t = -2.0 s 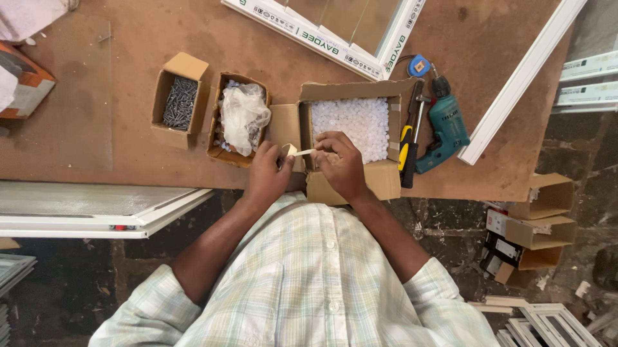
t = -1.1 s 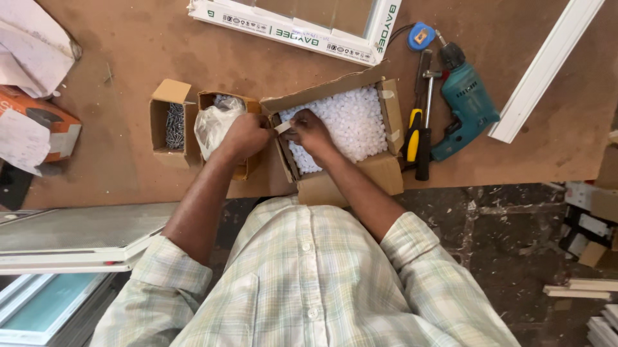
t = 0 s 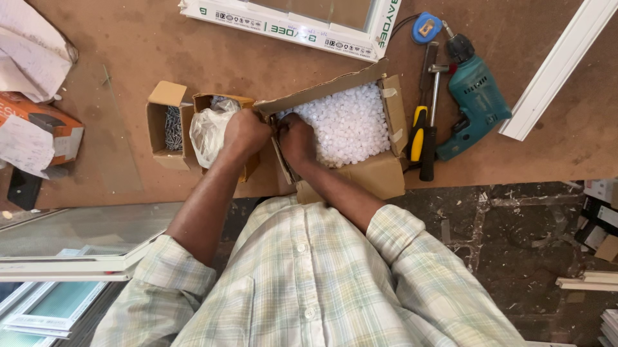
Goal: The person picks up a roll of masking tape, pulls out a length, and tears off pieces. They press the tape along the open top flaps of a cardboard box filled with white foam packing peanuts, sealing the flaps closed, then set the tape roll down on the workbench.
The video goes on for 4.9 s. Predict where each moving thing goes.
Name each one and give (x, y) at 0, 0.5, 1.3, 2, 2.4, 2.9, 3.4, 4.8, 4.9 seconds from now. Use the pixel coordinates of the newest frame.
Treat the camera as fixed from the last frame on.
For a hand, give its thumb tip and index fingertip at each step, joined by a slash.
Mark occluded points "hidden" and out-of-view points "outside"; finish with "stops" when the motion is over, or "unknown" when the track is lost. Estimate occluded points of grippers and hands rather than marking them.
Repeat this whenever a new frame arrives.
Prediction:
cardboard box of white pieces: (338, 130) (337, 131) (363, 128) (364, 132) (366, 130) (368, 129) (368, 131) (368, 130) (373, 127)
left hand: (267, 124)/(261, 121) (269, 128)/(264, 130) (311, 135)/(313, 134) (313, 147)/(320, 138) (313, 145)/(319, 142) (316, 139)/(321, 127) (319, 144)/(323, 141) (310, 143)/(312, 140) (310, 143)/(315, 139)
right hand: (284, 124)/(282, 121) (283, 138)/(278, 126) (324, 156)/(312, 135) (324, 128)/(323, 122) (324, 126)/(328, 123) (326, 123)/(330, 120) (327, 145)/(336, 141) (326, 143)/(333, 130) (324, 138)/(331, 128)

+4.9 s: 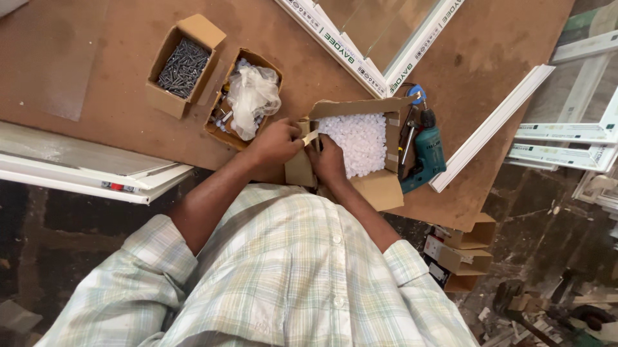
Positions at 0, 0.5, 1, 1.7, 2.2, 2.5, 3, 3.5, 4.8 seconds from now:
roll of masking tape: (301, 142) (301, 148) (300, 148) (307, 140) (308, 139) (308, 136) (309, 135) (312, 134) hidden
strip of masking tape: (311, 137) (311, 142) (314, 140) (316, 136) (316, 137) (315, 135) (317, 133) (319, 133) (323, 131)
left hand: (302, 142)/(302, 140) (306, 146)/(306, 151) (309, 142)/(307, 143) (309, 136)/(305, 132) (308, 137)/(308, 136) (307, 133)/(310, 129) (305, 128)/(313, 122) (313, 131)/(313, 123) (316, 129)/(311, 125)
right hand: (306, 143)/(313, 138) (313, 139)/(314, 134) (312, 144)/(317, 134) (312, 144)/(317, 134) (314, 147)/(317, 136) (317, 148)/(318, 135) (321, 132)/(321, 138) (323, 130)/(328, 136) (320, 130)/(329, 138)

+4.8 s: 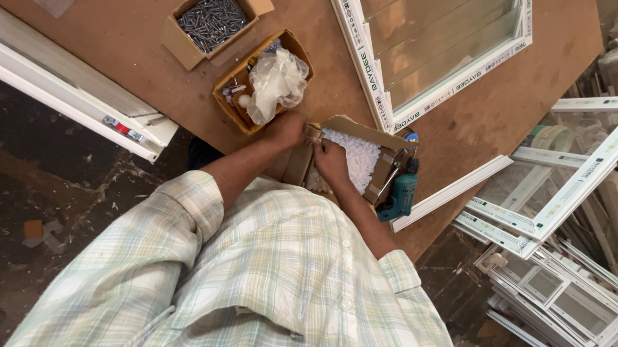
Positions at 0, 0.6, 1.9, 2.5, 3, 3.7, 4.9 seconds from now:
roll of masking tape: hidden hidden hidden hidden hidden (266, 144) (285, 132)
cardboard box of white pieces: (346, 165) (346, 164) (346, 164) (344, 164) (338, 167) (337, 165) (331, 160)
left hand: (309, 135)/(306, 129) (310, 134)/(304, 128) (310, 137)/(300, 141) (309, 139)/(302, 141) (295, 134)/(281, 137) (272, 147)/(264, 141) (298, 145)/(296, 127)
right hand: (313, 137)/(317, 148) (316, 142)/(318, 147) (304, 139)/(315, 142) (304, 136)/(304, 140) (299, 134)/(302, 138) (293, 127)/(307, 131) (299, 135)/(297, 135)

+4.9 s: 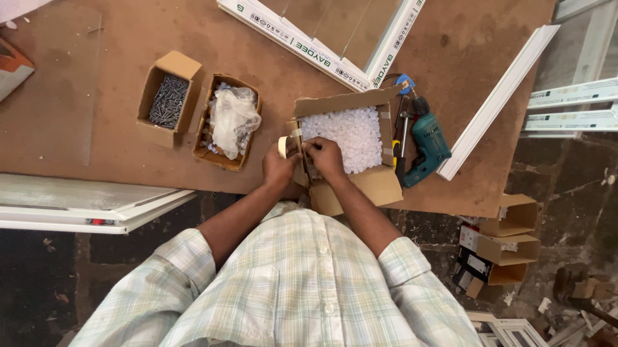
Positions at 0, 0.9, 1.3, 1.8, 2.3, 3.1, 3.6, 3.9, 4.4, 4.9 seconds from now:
roll of masking tape: (285, 147) (284, 148) (259, 148) (276, 186) stops
left hand: (305, 150)/(296, 137) (296, 150)/(287, 145) (268, 142)/(260, 142) (268, 159)/(266, 153) (290, 131)/(288, 138) (286, 132)/(292, 134) (289, 132)/(287, 136) (283, 126)/(287, 134) (275, 129)/(285, 129) (275, 129)/(288, 128)
right hand: (300, 142)/(301, 142) (297, 142)/(292, 140) (294, 154)/(298, 143) (293, 157)/(303, 148) (294, 156)/(303, 148) (297, 156)/(303, 147) (293, 149)/(298, 143) stops

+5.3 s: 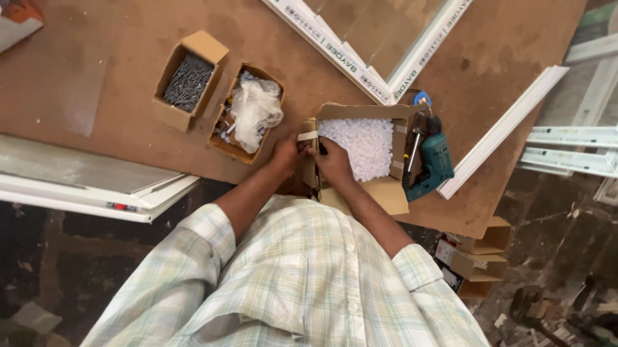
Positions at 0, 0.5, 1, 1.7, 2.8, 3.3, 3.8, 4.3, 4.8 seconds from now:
strip of masking tape: (307, 136) (316, 135) (315, 134) (318, 133) (295, 130) (307, 129) (313, 129) stops
left hand: (298, 122)/(310, 126) (313, 130)/(320, 137) (310, 126)/(305, 134) (308, 138)/(303, 129) (281, 122)/(288, 124) (302, 132)/(299, 128) (305, 156)/(303, 131) (309, 151)/(305, 126) (325, 129)/(312, 127)
right hand: (310, 149)/(314, 138) (320, 136)/(323, 132) (321, 137)/(322, 134) (321, 130)/(326, 133) (311, 154)/(309, 138) (318, 157)/(317, 142) (314, 168)/(317, 154) (313, 166)/(314, 154) (307, 164)/(312, 154)

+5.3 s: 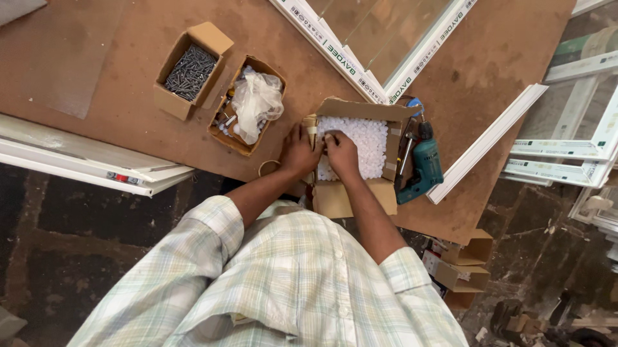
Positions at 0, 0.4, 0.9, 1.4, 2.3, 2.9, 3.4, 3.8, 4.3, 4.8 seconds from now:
cardboard box of white pieces: (352, 154) (356, 152) (360, 153) (358, 153) (357, 155) (345, 149) (329, 139) (321, 129) (326, 123) (339, 139)
left hand: (326, 139)/(303, 119) (327, 155)/(310, 125) (331, 161)/(315, 131) (331, 160)/(314, 132) (330, 161)/(310, 129) (315, 123)/(296, 118) (298, 96)/(292, 100) (295, 86)/(283, 85) (275, 119)/(268, 114) (274, 146)/(272, 139)
right hand: (325, 132)/(323, 131) (314, 129)/(320, 125) (321, 130)/(328, 131) (314, 134)/(328, 134) (312, 122)/(325, 126) (351, 182)/(353, 179) (304, 192)/(320, 171) (301, 188)/(310, 163) (303, 180)/(311, 157) (329, 169)/(340, 152)

